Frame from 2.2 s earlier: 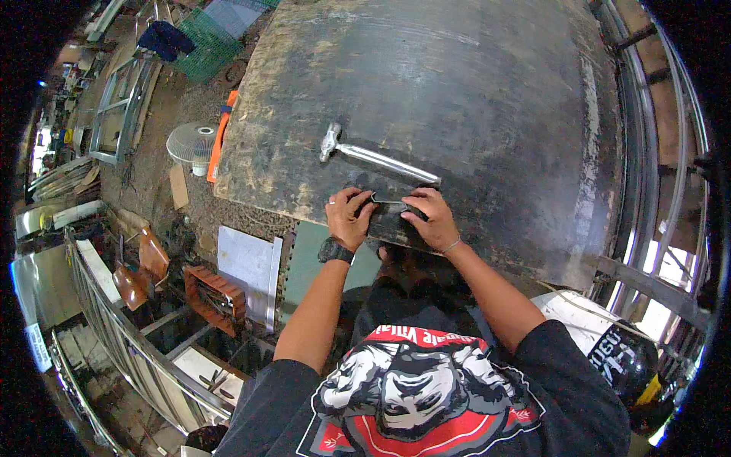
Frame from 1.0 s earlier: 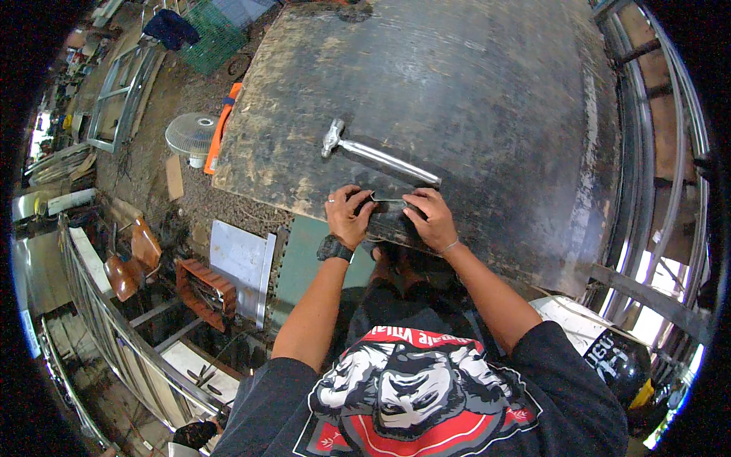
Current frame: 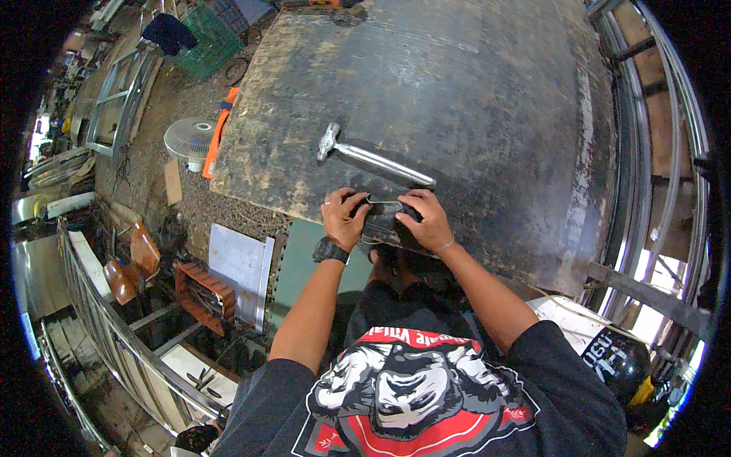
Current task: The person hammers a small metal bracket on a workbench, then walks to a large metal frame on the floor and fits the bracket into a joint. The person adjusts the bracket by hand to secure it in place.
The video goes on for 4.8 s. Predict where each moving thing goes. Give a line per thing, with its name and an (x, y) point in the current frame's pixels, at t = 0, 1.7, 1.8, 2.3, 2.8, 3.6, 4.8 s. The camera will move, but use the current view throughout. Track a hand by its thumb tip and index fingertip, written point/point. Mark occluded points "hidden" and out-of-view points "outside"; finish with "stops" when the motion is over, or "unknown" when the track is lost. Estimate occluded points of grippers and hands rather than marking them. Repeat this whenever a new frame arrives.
steel ball-peen hammer: (371, 159) (371, 153) (373, 149) (364, 157) (365, 251) stops
small bent metal bracket: (384, 203) (352, 221) (352, 218) stops
left hand: (367, 206)/(364, 195) (346, 226)/(346, 226) (346, 225)/(348, 228) (346, 221)/(349, 231) (347, 223)/(353, 221) (342, 224)/(349, 220) (350, 227)/(350, 222)
right hand: (400, 217)/(402, 199) (397, 162)/(404, 148) (394, 162)/(401, 147) (379, 174)/(390, 167) (379, 263)/(385, 244) (373, 267)/(379, 246) (375, 266)/(379, 247)

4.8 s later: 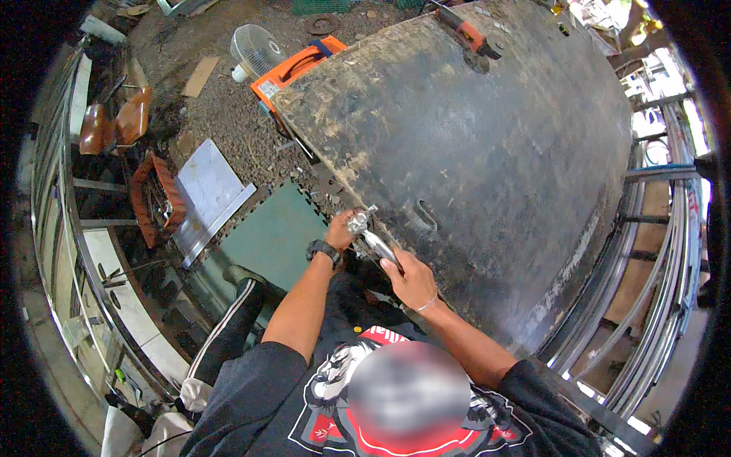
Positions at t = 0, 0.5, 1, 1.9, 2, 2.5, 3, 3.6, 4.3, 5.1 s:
steel ball-peen hammer: (379, 247) (486, 220) (485, 232) (485, 232) (485, 232) (485, 232) (485, 232) (485, 232) (485, 232) (478, 220)
small bent metal bracket: (370, 211) (397, 224) (420, 228) (419, 218) (418, 220) (418, 221) (415, 220) (412, 219) (413, 220) (423, 222)
left hand: (363, 221)/(364, 217) (390, 225)/(394, 225) (416, 224)/(418, 218) (406, 213)/(416, 200) (406, 213)/(416, 200) (405, 211)/(417, 201) (402, 211)/(414, 200) (398, 209)/(412, 199) (398, 211)/(412, 200) (409, 219)/(418, 211)
right hand: (387, 265)/(395, 252) (483, 232)/(494, 224) (420, 241)/(432, 231) (423, 238)/(433, 225) (421, 240)/(432, 228) (422, 241)/(432, 230) (430, 255)/(447, 245) (429, 253)/(445, 245) (428, 254)/(445, 245) (470, 234)/(485, 223)

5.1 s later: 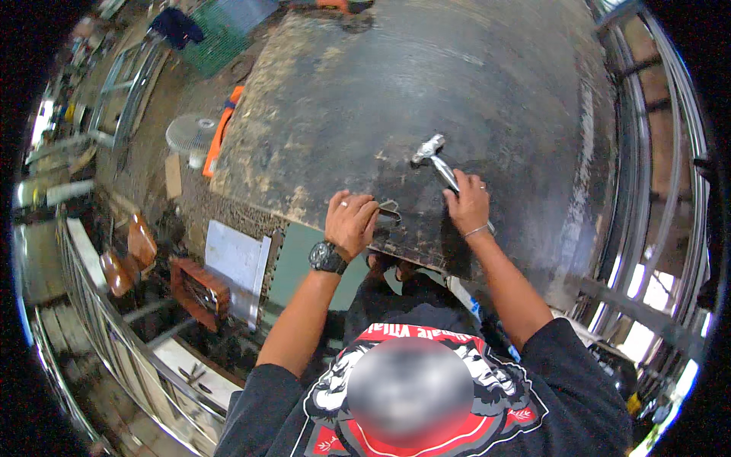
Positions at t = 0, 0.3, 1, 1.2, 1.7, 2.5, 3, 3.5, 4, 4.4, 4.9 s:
steel ball-peen hammer: (448, 176) (453, 173) (419, 252) (418, 254) (411, 263) (401, 267) (404, 270) (411, 270) (464, 198) (473, 212) (473, 212)
small bent metal bracket: (387, 213) (363, 247) (384, 240) (384, 239) (385, 240) (382, 243) (382, 242) (382, 242) (386, 219) (380, 218) (385, 211)
left hand: (373, 217)/(375, 207) (365, 251)/(359, 251) (386, 247)/(384, 247) (383, 245)/(383, 245) (384, 243)/(383, 241) (381, 244)/(383, 239) (379, 246)/(381, 240) (378, 249)/(380, 248) (373, 212)/(384, 219) (369, 192)/(375, 199) (376, 210)/(376, 192)
right hand: (449, 192)/(459, 172) (452, 186)/(460, 174) (418, 262)/(423, 257) (418, 266)/(423, 261) (420, 279)/(422, 263) (410, 281)/(412, 265) (413, 284)/(413, 267) (421, 282)/(424, 266) (459, 215)/(470, 192) (398, 233)/(402, 216) (395, 224)/(401, 208)

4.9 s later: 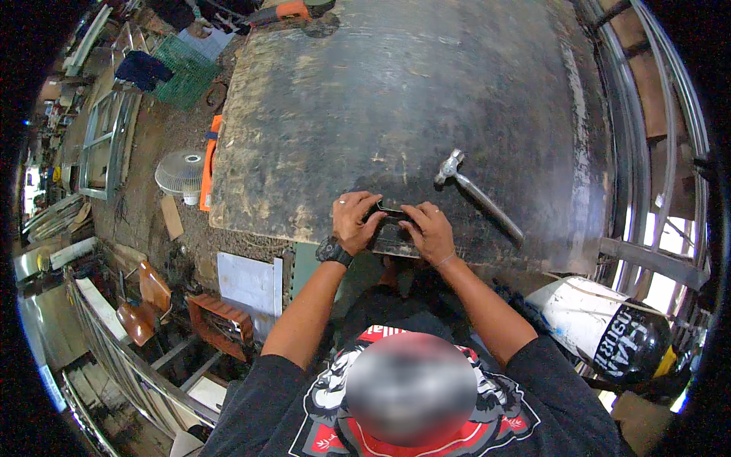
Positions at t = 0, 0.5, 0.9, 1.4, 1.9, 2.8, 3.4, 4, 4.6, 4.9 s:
right hand: (404, 225)/(406, 207) (408, 228)/(412, 213) (408, 229)/(412, 213) (408, 229)/(412, 213) (409, 231)/(413, 214) (421, 232)/(425, 216) stops

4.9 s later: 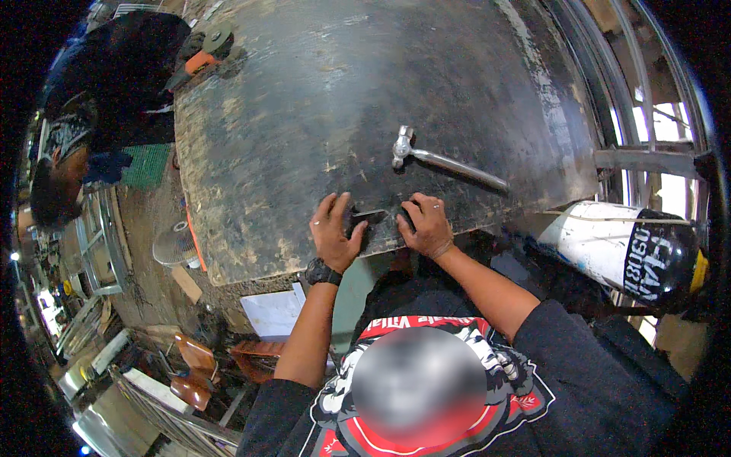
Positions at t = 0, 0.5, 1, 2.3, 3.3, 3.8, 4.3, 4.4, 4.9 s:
steel ball-peen hammer: (448, 163) (448, 163) (433, 152) (416, 243) (447, 188) (456, 187) stops
small bent metal bracket: (368, 215) (375, 214) (383, 241) (398, 233) (382, 251) (368, 238) (369, 217) (368, 215) (372, 211)
left hand: (362, 222)/(351, 197) (365, 228)/(363, 218) (386, 250)/(377, 244) (401, 238)/(396, 234) (377, 258)/(381, 252) (363, 226)/(373, 227) (357, 220)/(344, 201) (359, 220)/(347, 201) (358, 215)/(351, 201)
right hand: (401, 220)/(405, 205) (424, 197)/(427, 176) (441, 164)/(441, 150) (426, 252)/(416, 229) (452, 194)/(451, 172) (396, 237)/(380, 218) (385, 225)/(383, 208) stops

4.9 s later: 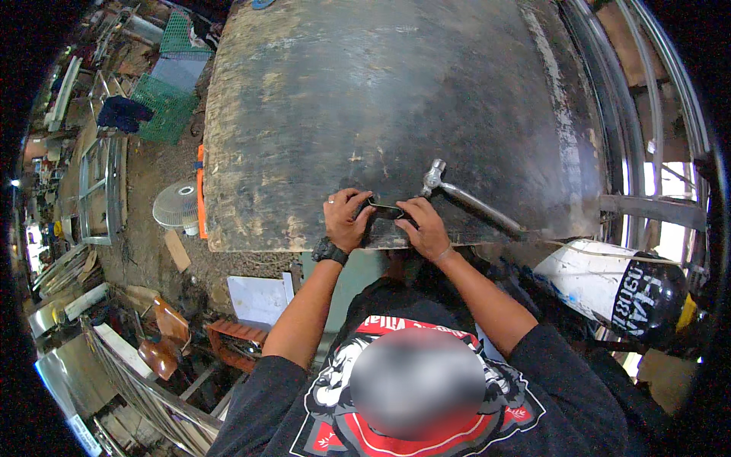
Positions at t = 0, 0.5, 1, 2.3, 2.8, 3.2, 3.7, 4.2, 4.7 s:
right hand: (400, 223)/(400, 205) (401, 222)/(401, 207) (411, 225)/(415, 203) (406, 220)/(404, 206) stops

